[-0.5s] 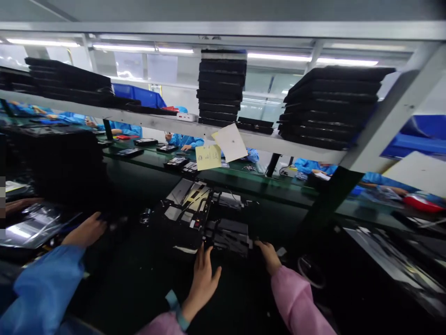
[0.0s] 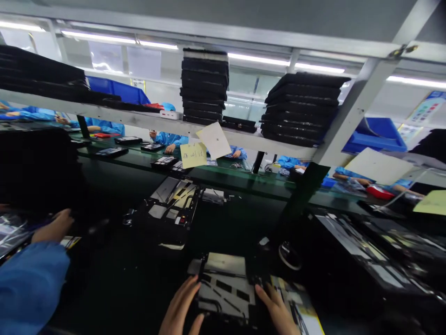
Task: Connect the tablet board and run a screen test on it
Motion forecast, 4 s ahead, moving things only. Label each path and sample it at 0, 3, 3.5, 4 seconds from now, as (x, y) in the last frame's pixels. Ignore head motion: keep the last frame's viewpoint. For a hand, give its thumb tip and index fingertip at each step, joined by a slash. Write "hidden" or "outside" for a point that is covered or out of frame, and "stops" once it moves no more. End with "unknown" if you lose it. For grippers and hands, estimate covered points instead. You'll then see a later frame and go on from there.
black tablet: (225, 292) (216, 314) (213, 305) (224, 311)
left hand: (197, 307)/(200, 281) (179, 305)/(183, 277) unknown

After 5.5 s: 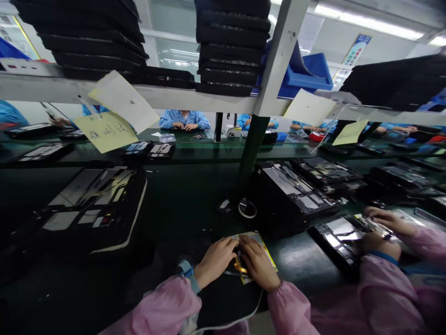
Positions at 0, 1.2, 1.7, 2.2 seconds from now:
left hand: (236, 256)/(239, 247) (234, 266)/(235, 266) stops

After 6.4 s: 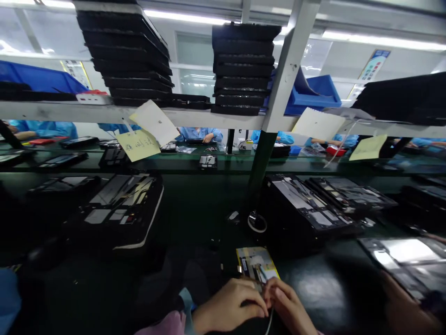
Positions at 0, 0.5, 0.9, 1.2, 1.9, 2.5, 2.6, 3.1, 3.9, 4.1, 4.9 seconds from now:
orange flex cable: (254, 283) (258, 282) (254, 284) (249, 287) (246, 284) stops
left hand: (265, 313)/(271, 316) (254, 288)/(251, 298) (252, 285)/(253, 289) (246, 281)/(246, 285) (241, 283)/(244, 287) stops
right hand: (273, 287)/(264, 292) (263, 276)/(253, 277) (258, 279)/(250, 278) (254, 280)/(247, 283) (247, 285)/(243, 290) (248, 284)/(242, 286) (248, 284)/(241, 287) (246, 286)/(243, 292) stops

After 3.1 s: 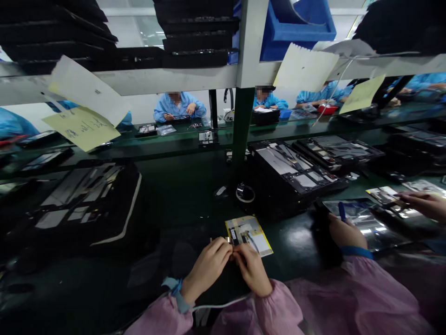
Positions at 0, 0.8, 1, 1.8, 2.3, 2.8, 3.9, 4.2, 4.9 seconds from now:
black tablet: (174, 259) (174, 259) (174, 259) (174, 259) (174, 259) (174, 259) (172, 260) (171, 261) (159, 259)
right hand: (235, 253)/(233, 258) (236, 252)/(233, 257) (236, 253)/(233, 256) (235, 253)/(233, 257) (235, 253)/(233, 256) (235, 255)/(232, 256) (258, 228)/(250, 221) (259, 254)/(252, 246) (182, 268)/(178, 251)

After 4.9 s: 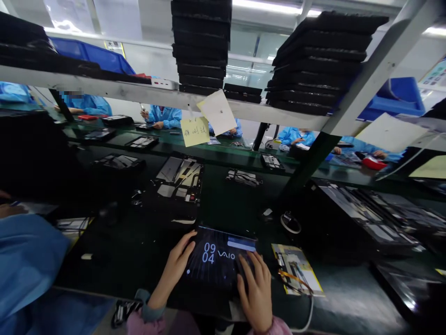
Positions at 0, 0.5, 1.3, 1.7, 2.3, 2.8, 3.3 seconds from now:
black tablet: (221, 260) (226, 251) (223, 250) (229, 251) (229, 251) (228, 252) (225, 250)
clear screen protective film: (222, 259) (222, 259) (223, 247) (265, 250) (284, 269) (275, 267) (225, 250)
left hand: (194, 241)/(197, 233) (202, 232)/(204, 230) (198, 229)/(206, 228) (202, 242)/(203, 227) (200, 238)/(202, 228) (200, 236)/(202, 229) (197, 233)/(201, 230)
right hand: (241, 277)/(240, 258) (254, 260)/(253, 248) (214, 220)/(211, 223) (290, 236)/(289, 236) (326, 248)/(324, 245) (309, 240)/(308, 237) (233, 239)/(233, 230)

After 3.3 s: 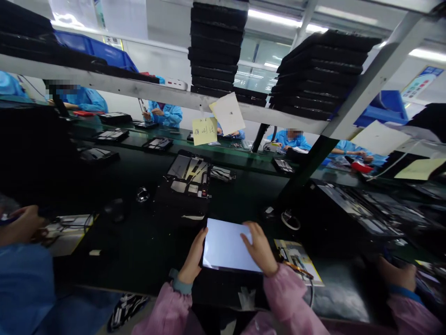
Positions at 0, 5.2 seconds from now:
white USB cable: (312, 296) (292, 300)
right hand: (241, 234)/(241, 226) (272, 249)/(269, 250)

